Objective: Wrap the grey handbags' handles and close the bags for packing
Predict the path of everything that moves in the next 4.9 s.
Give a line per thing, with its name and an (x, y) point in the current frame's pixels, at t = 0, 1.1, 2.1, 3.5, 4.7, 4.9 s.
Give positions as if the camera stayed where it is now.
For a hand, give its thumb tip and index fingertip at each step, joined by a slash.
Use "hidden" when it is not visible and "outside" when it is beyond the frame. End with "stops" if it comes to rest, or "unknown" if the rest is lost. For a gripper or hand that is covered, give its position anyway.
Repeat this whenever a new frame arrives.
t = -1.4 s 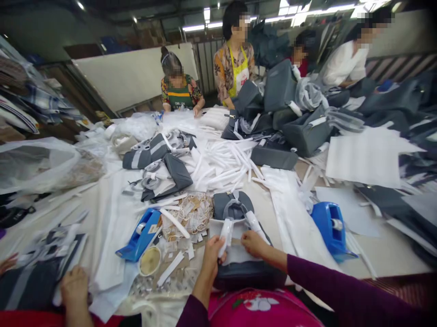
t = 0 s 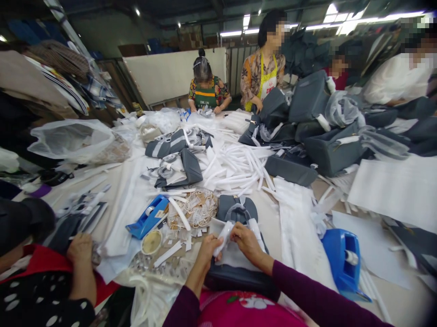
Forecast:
right hand: (235, 239)/(231, 243) (224, 235)/(219, 236) (226, 241)/(222, 245) (364, 273)/(365, 276) (316, 287)/(324, 297) (260, 258)/(264, 263)

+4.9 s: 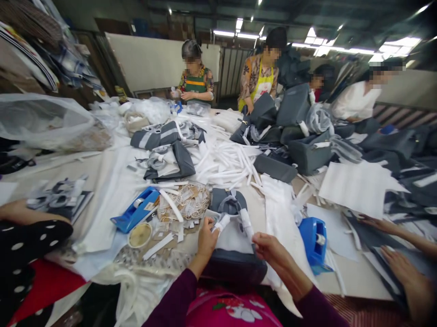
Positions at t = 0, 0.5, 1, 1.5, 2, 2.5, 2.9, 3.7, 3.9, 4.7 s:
left hand: (218, 229)/(215, 224) (218, 228)/(214, 219) (218, 229)/(218, 228) (217, 228)/(217, 227) (219, 228)/(218, 227) (218, 227)/(214, 229) (209, 220)/(213, 215) (229, 203)/(232, 195) (227, 203)/(230, 192) (231, 202)/(232, 195)
right hand: (255, 239)/(257, 244) (222, 228)/(222, 229) (225, 237)/(223, 233) (224, 232)/(228, 225) (222, 229)/(225, 224) (227, 233)/(225, 222) (261, 222)/(257, 214) (237, 204)/(232, 195) (234, 202)/(230, 190) (232, 201)/(231, 188)

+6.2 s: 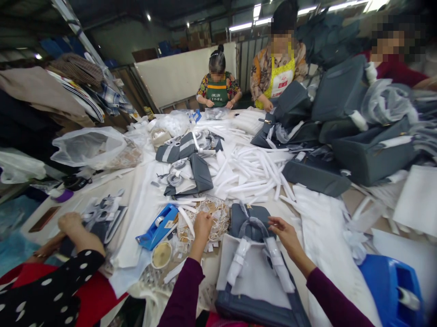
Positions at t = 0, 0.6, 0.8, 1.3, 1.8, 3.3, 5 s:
small hang tag with string: (210, 216) (226, 201) (230, 202) (261, 221) (284, 225) (339, 259) (289, 216)
left hand: (212, 219)/(212, 221) (219, 192)/(219, 196) (231, 197)/(231, 202) (243, 213)/(236, 219) (256, 246)/(263, 238) (391, 280)/(363, 291) (269, 214)/(264, 213)
right hand: (271, 227)/(269, 220) (241, 213)/(235, 192) (233, 217)/(224, 204) (267, 227)/(254, 214) (307, 227)/(287, 208) (322, 242)/(313, 243) (302, 216)/(298, 222)

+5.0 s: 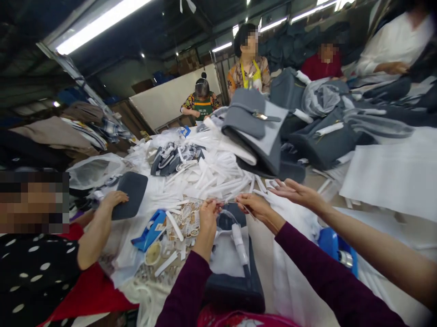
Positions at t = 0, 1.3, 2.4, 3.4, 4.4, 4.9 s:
small hang tag with string: (232, 202) (237, 222) (231, 220) (246, 218) hidden hidden
left hand: (218, 202)/(217, 202) (235, 224)/(233, 225) (226, 222)/(223, 214) (233, 217)/(240, 215) (217, 234)/(224, 229) (229, 264)/(229, 246)
right hand: (237, 199)/(238, 205) (242, 213)/(242, 221) (236, 220)/(237, 220) (250, 218)/(248, 220) unknown

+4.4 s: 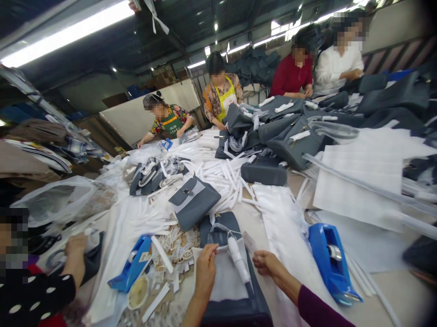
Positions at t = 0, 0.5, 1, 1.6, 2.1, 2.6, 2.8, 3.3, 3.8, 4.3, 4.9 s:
grey handbag: (229, 274) (226, 273) (223, 279) (241, 295) (241, 284) (234, 291) (239, 289) (238, 293) (231, 296) (229, 297) (235, 295)
left hand: (213, 254)/(220, 247) (230, 286)/(227, 264) (230, 281)/(228, 263) (229, 272)/(232, 261) unknown

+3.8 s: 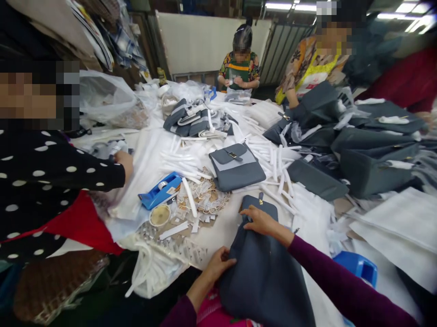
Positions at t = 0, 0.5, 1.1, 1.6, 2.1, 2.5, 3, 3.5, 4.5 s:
grey handbag: (266, 268) (263, 267) (262, 266) (266, 266) (272, 263) (277, 260) (271, 258) (266, 255) (267, 250)
left hand: (237, 262)/(233, 258) (236, 269)/(234, 261) (230, 266)/(225, 266) (241, 235)/(237, 237) unknown
right hand: (247, 227)/(241, 216) (242, 234)/(236, 228) (237, 244)/(232, 243) (229, 225)/(227, 226) (300, 257)/(301, 249) (292, 260)/(300, 244) (289, 239)/(288, 237) (292, 241)/(288, 239) (288, 236)/(283, 223)

